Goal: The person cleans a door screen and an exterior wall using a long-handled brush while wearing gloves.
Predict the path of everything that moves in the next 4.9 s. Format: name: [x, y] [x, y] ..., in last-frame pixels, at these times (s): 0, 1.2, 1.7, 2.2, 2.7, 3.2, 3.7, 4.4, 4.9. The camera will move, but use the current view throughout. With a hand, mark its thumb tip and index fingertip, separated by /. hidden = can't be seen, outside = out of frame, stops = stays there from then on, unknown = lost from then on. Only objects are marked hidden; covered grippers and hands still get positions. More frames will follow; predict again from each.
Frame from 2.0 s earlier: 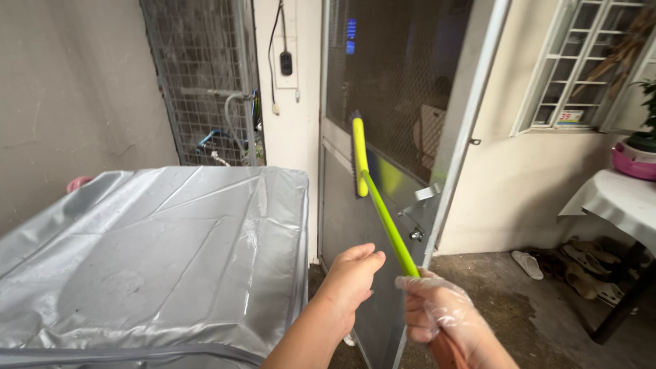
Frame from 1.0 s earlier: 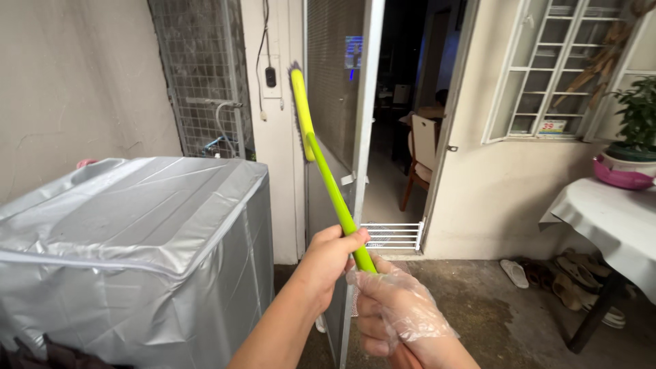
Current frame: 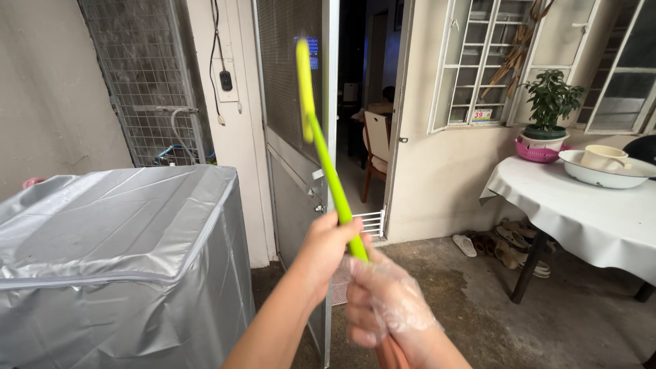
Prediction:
long-handled green brush: [337, 193] [305, 172] [312, 119] outside outside outside [318, 7] outside outside
left hand: [359, 220]/[362, 226] [324, 194]/[326, 194] [301, 133]/[289, 133] [275, 91]/[265, 86] [252, 91]/[246, 83] [249, 99]/[243, 92] [249, 103]/[243, 93] [245, 108]/[240, 99] [246, 113]/[238, 102]
right hand: [351, 258]/[352, 238] [304, 254]/[302, 256] [320, 179]/[332, 188] outside outside/[313, 5] outside [333, 23]/[326, 28] outside/[322, 2] outside

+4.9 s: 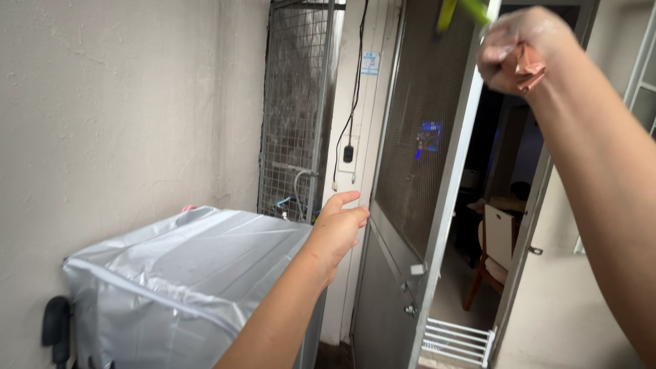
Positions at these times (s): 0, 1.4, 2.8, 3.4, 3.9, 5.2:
long-handled green brush: [478, 14] [415, 118] [409, 103] [422, 56] [387, 118] [407, 225]
left hand: [366, 211]/[358, 195] [343, 205]/[341, 190] [346, 197]/[343, 183] [343, 190]/[339, 179] [342, 188]/[337, 175] [358, 252]/[355, 237]
right hand: [498, 25]/[509, 27] [409, 148]/[407, 139] [421, 101]/[423, 101] [416, 80]/[411, 76] [395, 118]/[394, 117] [414, 229]/[415, 229]

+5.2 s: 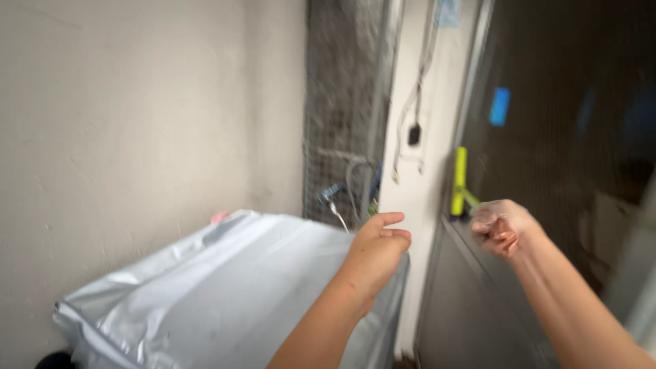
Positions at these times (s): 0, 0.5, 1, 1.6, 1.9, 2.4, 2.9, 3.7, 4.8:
long-handled green brush: [472, 201] [456, 316] outside outside outside [543, 312] [469, 261] [476, 248] hidden
left hand: [408, 242]/[404, 219] [472, 333]/[484, 354] outside outside outside [571, 368]/[572, 358] [478, 285]/[480, 283] [489, 283]/[487, 271] unknown
right hand: [482, 207]/[483, 207] outside outside outside outside outside [490, 340]/[496, 308] [502, 362]/[502, 316] unknown

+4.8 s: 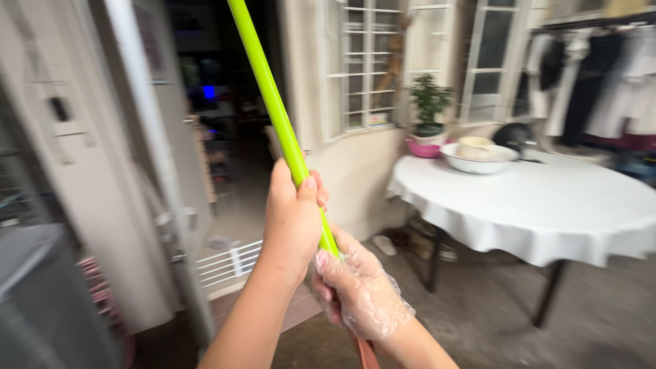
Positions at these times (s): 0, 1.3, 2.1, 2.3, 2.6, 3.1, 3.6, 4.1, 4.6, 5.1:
long-handled green brush: [290, 149] [410, 228] [451, 194] [459, 195] [455, 192] [413, 191] [389, 175] [391, 159] [391, 149] [385, 106]
left hand: [314, 178]/[311, 156] [427, 257]/[425, 253] [462, 225]/[462, 229] [472, 227]/[473, 230] [468, 222]/[469, 225] [432, 217]/[431, 218] [405, 199]/[402, 200] [409, 179]/[407, 180] [404, 170]/[404, 171] [389, 115]/[385, 116]
right hand: [317, 256]/[307, 224] [415, 319]/[420, 315] [463, 234]/[462, 245] [477, 236]/[477, 247] [474, 231]/[473, 242] [425, 236]/[427, 244] [403, 211]/[403, 223] [412, 183]/[409, 194] [409, 162]/[405, 169] [395, 114]/[393, 120]

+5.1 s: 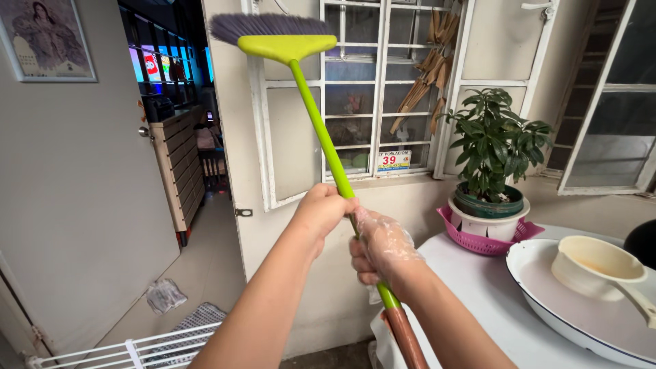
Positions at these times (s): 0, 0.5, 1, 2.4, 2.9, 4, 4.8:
long-handled green brush: [340, 179] [329, 291] [352, 190] [369, 232] [367, 206] [356, 242] [369, 142]
left hand: [355, 201]/[348, 199] [355, 329]/[359, 332] [367, 223]/[366, 221] [390, 266]/[390, 269] [327, 251]/[320, 236] [322, 286]/[318, 271] [328, 289]/[325, 276]
right hand: [357, 211]/[351, 226] [363, 320]/[351, 337] [369, 226]/[359, 245] [392, 268]/[381, 286] [378, 226]/[366, 233] [366, 273]/[367, 289] [374, 163]/[372, 174]

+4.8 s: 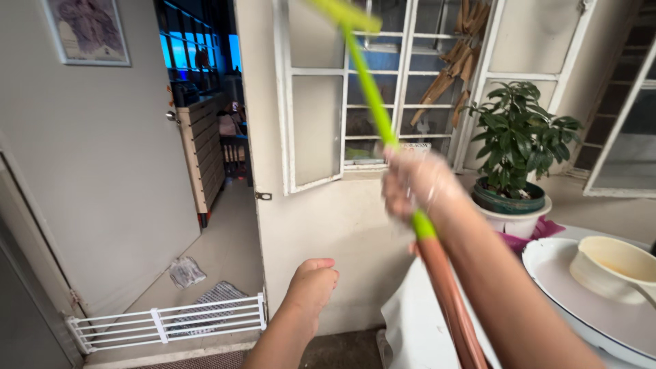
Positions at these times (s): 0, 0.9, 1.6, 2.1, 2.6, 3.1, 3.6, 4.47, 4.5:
long-handled green brush: [385, 131] [421, 107] [402, 184] [431, 33] [396, 145] [366, 282] [316, 275] [295, 192] [295, 190]
left hand: [336, 276]/[334, 263] [328, 271]/[326, 260] [324, 266]/[324, 256] [329, 262]/[328, 252] [324, 273]/[325, 261] [339, 280]/[344, 294] [338, 294]/[337, 299] [316, 211]/[310, 209] [316, 212]/[309, 208]
right hand: [389, 153]/[386, 164] [417, 121]/[424, 136] [407, 193]/[401, 198] [425, 18]/[414, 42] [402, 141]/[395, 157] [383, 297]/[390, 314] [345, 335]/[337, 337] [326, 271]/[325, 281] [325, 268]/[324, 279]

